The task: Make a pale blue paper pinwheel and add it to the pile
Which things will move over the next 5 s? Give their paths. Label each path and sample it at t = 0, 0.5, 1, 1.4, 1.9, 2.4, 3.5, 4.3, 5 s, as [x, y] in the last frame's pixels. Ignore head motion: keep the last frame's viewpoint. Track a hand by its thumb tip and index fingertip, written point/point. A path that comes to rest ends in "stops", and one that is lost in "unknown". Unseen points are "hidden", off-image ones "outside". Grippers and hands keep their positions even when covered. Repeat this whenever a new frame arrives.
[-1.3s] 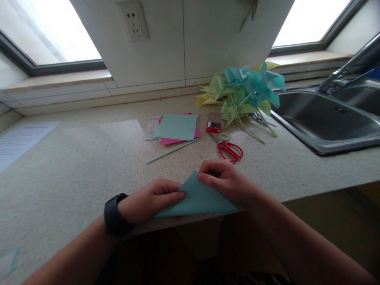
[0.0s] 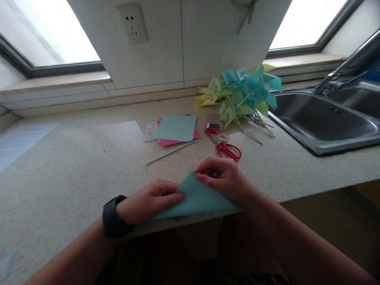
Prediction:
folded pale blue paper: [195, 198] [194, 198] [194, 198] [194, 199] [207, 214] hidden hidden hidden hidden
left hand: [186, 198]/[182, 210] [186, 197]/[183, 210] [187, 197]/[181, 210] [186, 197]/[183, 210] [197, 221]/[202, 209] outside unknown
right hand: [196, 178]/[195, 174] [196, 178]/[195, 174] [195, 178]/[194, 172] [195, 177]/[196, 178] [207, 187]/[209, 189] outside unknown

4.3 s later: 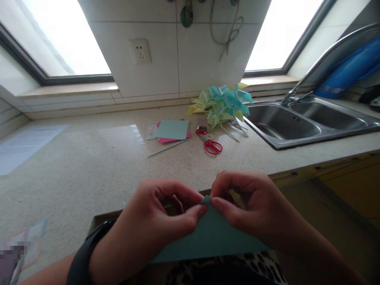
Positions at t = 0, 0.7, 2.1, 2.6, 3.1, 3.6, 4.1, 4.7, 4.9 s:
folded pale blue paper: [210, 237] [209, 239] [198, 190] [197, 189] [198, 188] [200, 188] stops
left hand: [206, 208]/[204, 208] [206, 209]/[205, 209] [182, 168]/[179, 176] [181, 167]/[178, 175] [181, 169]/[178, 176] [180, 173]/[176, 178] [178, 176]/[170, 181] stops
right hand: [209, 204]/[214, 210] [208, 204]/[212, 210] [209, 180]/[208, 175] [214, 175]/[213, 171] [214, 176]/[214, 172] [216, 177]/[216, 171] [235, 166]/[233, 164] [237, 166]/[240, 164] [239, 167]/[242, 167]

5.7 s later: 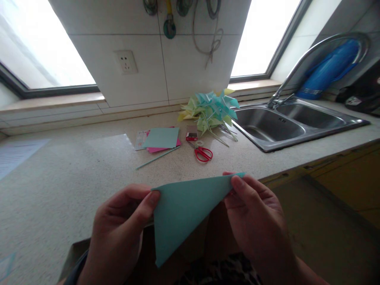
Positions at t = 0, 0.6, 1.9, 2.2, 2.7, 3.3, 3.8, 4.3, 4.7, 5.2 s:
folded pale blue paper: [184, 207] [183, 208] [184, 204] [190, 202] [208, 207] [209, 213] [205, 213] [197, 213] [192, 207] [187, 205]
left hand: [158, 193]/[152, 199] [158, 192]/[152, 197] [162, 189]/[162, 196] [169, 188]/[166, 196] [184, 195]/[181, 203] [185, 206]/[179, 212] [180, 209]/[179, 218] [173, 208]/[173, 216] [166, 206]/[166, 211] [161, 205]/[162, 211]
right hand: [233, 175]/[235, 177] [240, 174]/[239, 178] [234, 176]/[232, 176] [234, 178]/[227, 179] [224, 196]/[215, 196] [218, 220]/[206, 221] [210, 239]/[201, 241] [204, 248]/[201, 257] [201, 248]/[199, 258] [198, 255]/[197, 265]

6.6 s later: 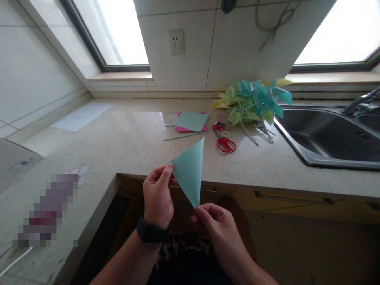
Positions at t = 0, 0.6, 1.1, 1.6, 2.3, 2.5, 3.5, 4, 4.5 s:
folded pale blue paper: [190, 169] [193, 168] [198, 169] [200, 168] [196, 168] [196, 168] [196, 164] [194, 165] [191, 165]
left hand: [172, 164]/[171, 168] [176, 173]/[175, 166] [197, 169]/[205, 161] [197, 171]/[206, 161] [194, 172]/[201, 159] [194, 173]/[199, 158] [196, 172]/[195, 157] [184, 167]/[183, 151] [181, 167]/[174, 149]
right hand: [194, 205]/[193, 215] [216, 184]/[216, 193] [220, 174]/[221, 179] [214, 172]/[210, 170] [209, 177]/[203, 172] [209, 177]/[203, 172] [189, 176]/[199, 157] [209, 179]/[216, 160] [209, 178]/[216, 160]

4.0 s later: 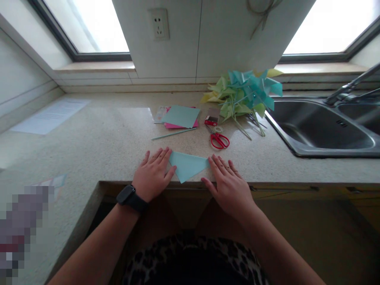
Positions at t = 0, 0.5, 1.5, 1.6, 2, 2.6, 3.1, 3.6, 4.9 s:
folded pale blue paper: [187, 165] [183, 165] [188, 168] [187, 168] [195, 168] [196, 171] [199, 188] [203, 193] [192, 184]
left hand: [176, 168]/[174, 150] [172, 169]/[164, 149] [185, 177]/[182, 161] [186, 180]/[182, 161] [190, 186]/[182, 162] [174, 184]/[177, 168] [170, 195]/[172, 191] [199, 210]/[197, 217] [165, 175]/[164, 176]
right hand: [203, 179]/[209, 158] [203, 178]/[210, 158] [186, 174]/[190, 154] [179, 176]/[185, 157] [201, 171]/[205, 155] [212, 176]/[210, 160] [217, 197]/[213, 196] [201, 214]/[199, 214] [199, 208]/[201, 220]

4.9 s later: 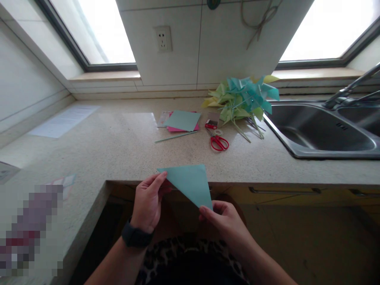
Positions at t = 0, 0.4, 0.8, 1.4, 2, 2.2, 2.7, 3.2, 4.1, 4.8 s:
folded pale blue paper: [193, 183] [197, 185] [200, 175] [191, 157] [190, 158] [190, 158] [192, 169] [198, 186] [196, 216] [199, 218]
left hand: [168, 173]/[167, 175] [151, 168]/[151, 169] [181, 193]/[186, 178] [188, 183]/[192, 168] [171, 184]/[175, 169] [171, 186]/[175, 171] [175, 194]/[181, 188] [169, 198]/[179, 208] [186, 213]/[189, 208] [190, 227]/[196, 223]
right hand: [199, 206]/[201, 219] [204, 207]/[206, 219] [204, 190]/[204, 201] [192, 186]/[187, 167] [202, 180]/[208, 161] [206, 180]/[214, 160] [209, 183]/[207, 168] [211, 189]/[203, 183] [213, 229]/[204, 223] [217, 230]/[213, 233]

